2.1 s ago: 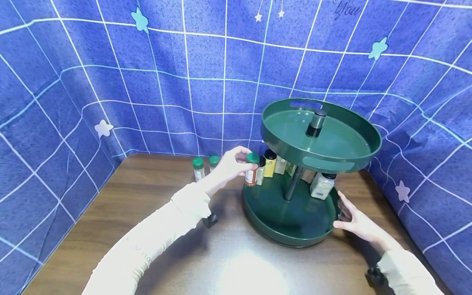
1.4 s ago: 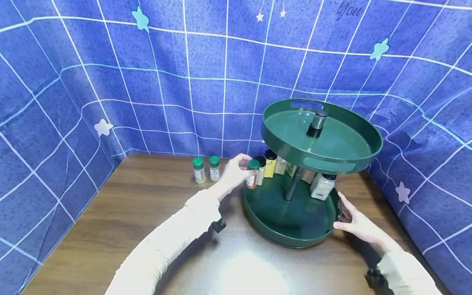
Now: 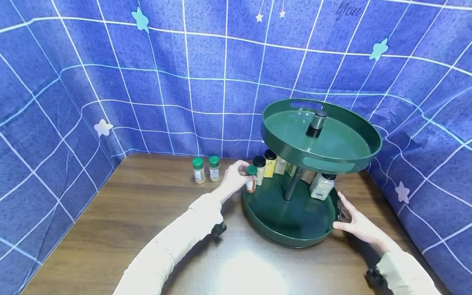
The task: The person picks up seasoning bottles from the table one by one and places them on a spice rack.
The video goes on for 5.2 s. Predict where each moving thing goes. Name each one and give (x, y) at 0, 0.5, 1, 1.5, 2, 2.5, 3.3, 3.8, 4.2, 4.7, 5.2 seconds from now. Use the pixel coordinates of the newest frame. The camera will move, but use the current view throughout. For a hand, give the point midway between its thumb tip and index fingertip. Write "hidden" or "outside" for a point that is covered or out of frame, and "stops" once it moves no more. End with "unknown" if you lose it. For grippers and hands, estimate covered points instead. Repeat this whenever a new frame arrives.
left hand: (248, 172) (247, 171) (242, 165) (237, 156) (225, 149) (212, 150) (198, 155) (194, 159) (195, 161) stops

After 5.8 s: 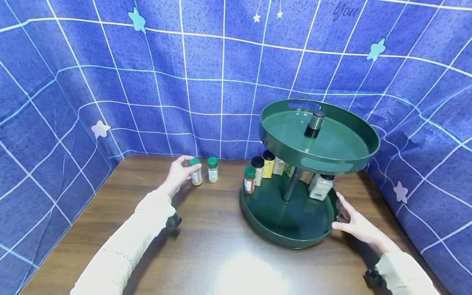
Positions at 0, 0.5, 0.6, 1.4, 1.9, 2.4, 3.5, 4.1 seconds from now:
green-capped bottle of pale seasoning: (195, 172) (198, 171) (198, 171) (210, 170) (219, 169) (231, 168) (250, 180) (249, 185)
left hand: (193, 162) (194, 161) (195, 161) (207, 159) (218, 159) (230, 157) (251, 170) (250, 177)

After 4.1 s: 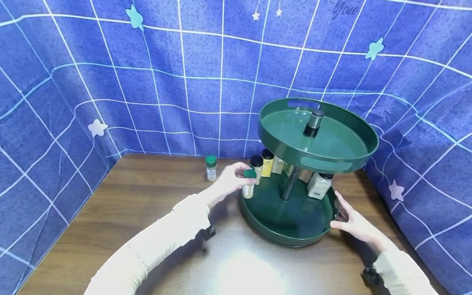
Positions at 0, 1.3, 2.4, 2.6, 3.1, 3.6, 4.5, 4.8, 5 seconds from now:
left hand: (249, 176) (247, 181) (242, 178) (240, 176) (231, 163) (218, 149) (202, 149) (202, 152) (203, 154)

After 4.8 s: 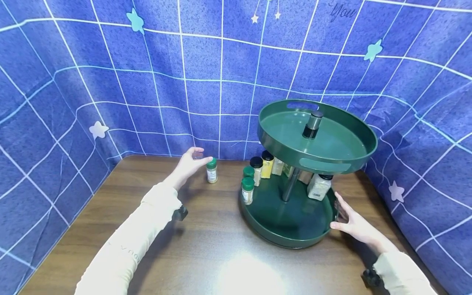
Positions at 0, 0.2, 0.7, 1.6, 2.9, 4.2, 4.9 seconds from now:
green-capped bottle of beige seasoning: (212, 170) (212, 170) (212, 170) (212, 170) (213, 174) (219, 178) (228, 179)
left hand: (202, 154) (203, 156) (205, 158) (208, 161) (210, 164) (216, 167) (227, 170)

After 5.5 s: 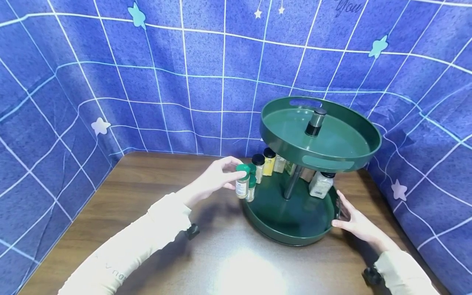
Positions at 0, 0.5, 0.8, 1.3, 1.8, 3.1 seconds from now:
green-capped bottle of beige seasoning: (242, 181) (252, 185) (255, 187) (255, 192) (254, 194) (254, 200)
left hand: (240, 171) (249, 174) (251, 177) (251, 183) (252, 187) (252, 193)

